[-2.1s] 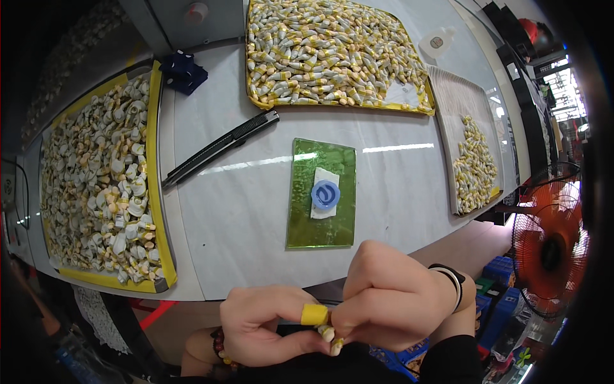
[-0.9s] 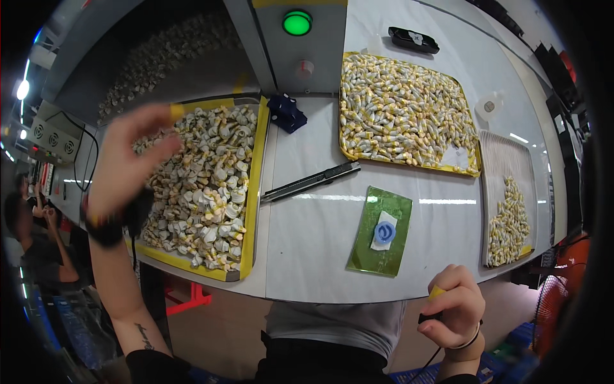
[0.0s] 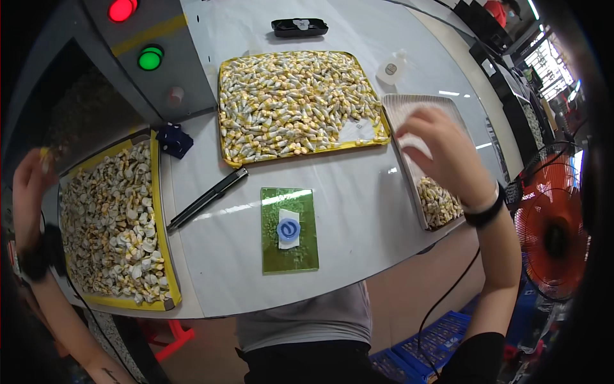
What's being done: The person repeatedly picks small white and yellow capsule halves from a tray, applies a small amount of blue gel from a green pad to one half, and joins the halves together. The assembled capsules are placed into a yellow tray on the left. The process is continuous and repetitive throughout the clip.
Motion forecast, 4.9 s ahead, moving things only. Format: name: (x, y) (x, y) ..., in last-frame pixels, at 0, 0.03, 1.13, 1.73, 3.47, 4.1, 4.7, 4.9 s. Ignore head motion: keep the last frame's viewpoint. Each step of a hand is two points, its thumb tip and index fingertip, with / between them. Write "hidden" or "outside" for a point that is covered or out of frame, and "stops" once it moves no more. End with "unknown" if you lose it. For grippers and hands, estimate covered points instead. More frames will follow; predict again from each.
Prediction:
white and yellow hollow body piece: (43, 181) (43, 181) (275, 365) (260, 334) (299, 330) (302, 337) (276, 334) (276, 337)
white and yellow tapered piece: hidden hidden hidden hidden hidden (316, 339) (288, 344) (289, 346)
left hand: (43, 162)/(48, 153) (41, 180)/(49, 166) (260, 381)/(285, 353) (236, 343)/(273, 323) (281, 327)/(307, 319) (312, 342)/(297, 319) (293, 355)/(273, 318) (292, 351)/(275, 320)
right hand: (407, 158)/(405, 148) (405, 144)/(400, 135) (321, 240)/(307, 233) (321, 234)/(320, 227) (312, 330)/(300, 321) (360, 315)/(350, 317) (427, 164)/(427, 159) (426, 160)/(426, 155)

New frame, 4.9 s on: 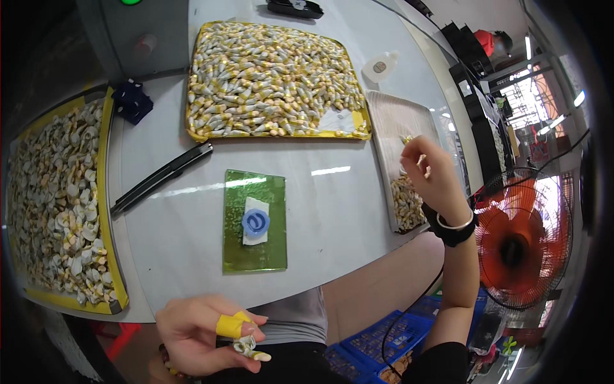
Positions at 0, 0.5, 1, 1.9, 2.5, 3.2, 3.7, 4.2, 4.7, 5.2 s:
white and yellow hollow body piece: (245, 346) (232, 358) (227, 356) (264, 352) (267, 353) (254, 341) (261, 347) (263, 344) (264, 350) (277, 343)
white and yellow tapered piece: (260, 356) (249, 370) (244, 368) (283, 360) (284, 361) (265, 353) (273, 360) (277, 360) (273, 363) (289, 355)
small white and yellow tapered piece: (404, 146) hidden hidden (270, 344) (272, 344) hidden hidden hidden hidden hidden
left hand: (263, 360)/(243, 327) (248, 373)/(235, 338) (245, 382)/(225, 334) (274, 354)/(257, 339) (278, 357)/(261, 334) (263, 351)/(253, 323) (267, 358)/(255, 339) (267, 359)/(259, 333) (262, 366)/(264, 340) (274, 361)/(274, 341)
right hand: (404, 163)/(405, 158) (305, 230)/(286, 222) (285, 232)/(276, 227) (277, 340)/(288, 338) (281, 338)/(287, 338) (282, 339)/(272, 331) (280, 351)/(271, 346) (283, 352)/(271, 348) (287, 357)/(280, 349) (284, 350)/(279, 344)

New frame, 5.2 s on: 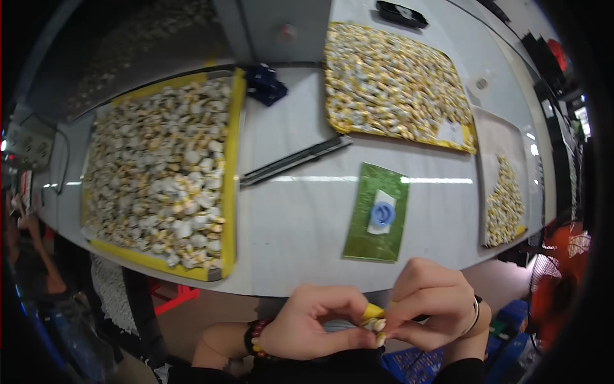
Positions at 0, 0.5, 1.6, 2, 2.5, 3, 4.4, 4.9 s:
white and yellow hollow body piece: hidden hidden hidden (325, 343) (341, 346) (356, 322) (373, 325) (364, 324)
white and yellow tapered piece: hidden hidden (456, 136) (436, 190) hidden hidden (386, 327) (376, 335)
left hand: (364, 344)/(370, 325) (123, 101)/(127, 79) outside/(218, 369) (313, 355)/(346, 335) (324, 360)/(358, 337) (338, 323)/(368, 314) (376, 337)/(376, 308) (369, 340)/(359, 301)
right hand: (377, 335)/(379, 327) (419, 324)/(429, 302) (465, 136)/(461, 134) (445, 188)/(444, 179) (412, 224)/(402, 214) (405, 284)/(403, 272) (404, 325)/(396, 322) (506, 258)/(515, 246)

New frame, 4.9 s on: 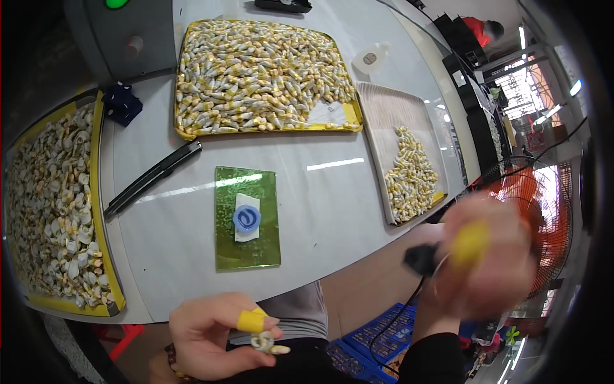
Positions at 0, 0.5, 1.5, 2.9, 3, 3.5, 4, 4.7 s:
white and yellow hollow body piece: (262, 341) (250, 336) (222, 349) (269, 352) (269, 352) (257, 335) (251, 347) (212, 370)
white and yellow tapered piece: (279, 349) (255, 346) (235, 360) (287, 358) (287, 357) (276, 349) (261, 358) hidden
left hand: (272, 357)/(251, 316) (251, 356)/(256, 321) (226, 372)/(221, 333) (278, 356)/(258, 343) (278, 356)/(258, 342) (276, 331)/(249, 312) (262, 363)/(249, 332) (209, 370)/(194, 351)
right hand: (415, 250)/(422, 238) (404, 132)/(404, 123) (278, 221)/(277, 218) (274, 335)/(289, 336) (272, 335)/(292, 337) (272, 328)/(280, 329) (277, 350)/(265, 340) (292, 367)/(287, 347)

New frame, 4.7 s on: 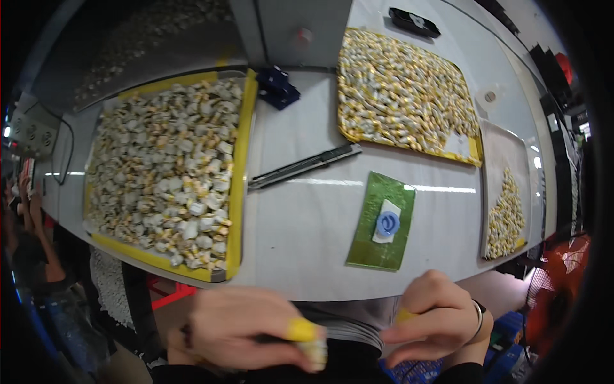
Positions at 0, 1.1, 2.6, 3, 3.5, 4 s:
white and yellow hollow body piece: (316, 351) (355, 345) hidden hidden hidden hidden
left hand: (310, 350)/(308, 331) (350, 357)/(350, 333) (178, 305)/(194, 279) (311, 330)/(335, 333) (339, 324)/(359, 306) (338, 321)/(366, 313)
right hand: (378, 361)/(386, 341) (373, 350)/(376, 347) (477, 156)/(473, 151) (473, 150)/(472, 147) (418, 232)/(415, 224) (416, 262)/(410, 257)

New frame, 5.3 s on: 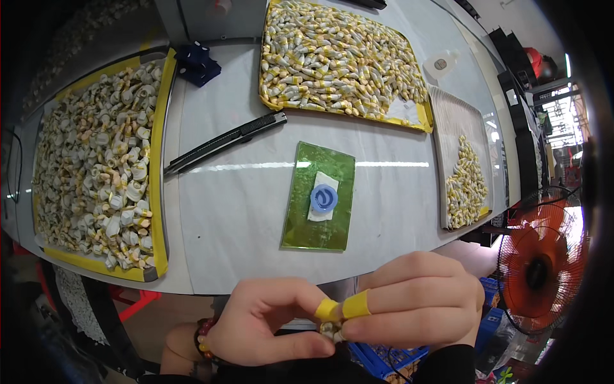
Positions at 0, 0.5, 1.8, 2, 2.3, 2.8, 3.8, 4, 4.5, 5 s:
white and yellow hollow body piece: (328, 330) (324, 334) (292, 332) (288, 333) (288, 330) (276, 327) (302, 334) (311, 336) (314, 333) (302, 326)
white and yellow tapered piece: (340, 335) (340, 341) (307, 344) (300, 344) (302, 346) (291, 341) (325, 342) (334, 343) (333, 340) (313, 339)
small white and yellow tapered piece: hidden hidden (443, 150) (403, 187) (356, 195) (349, 231) (326, 323) (323, 326) (325, 322) hidden
left hand: (328, 349)/(339, 313) (326, 349)/(324, 319) (285, 355)/(299, 316) (276, 356)/(295, 316) (284, 349)/(293, 313) (273, 354)/(284, 310) (311, 350)/(309, 320) (316, 350)/(314, 322) (325, 341)/(317, 312) (305, 343)/(313, 312)
right hand: (364, 336)/(351, 328) (369, 334)/(356, 335) (451, 144)/(449, 142) (414, 179)/(410, 175) (374, 199)/(372, 190) (361, 207)/(350, 200) (335, 318)/(348, 319) (333, 325)/(343, 322) (334, 318)/(345, 318) (338, 333)/(331, 318)

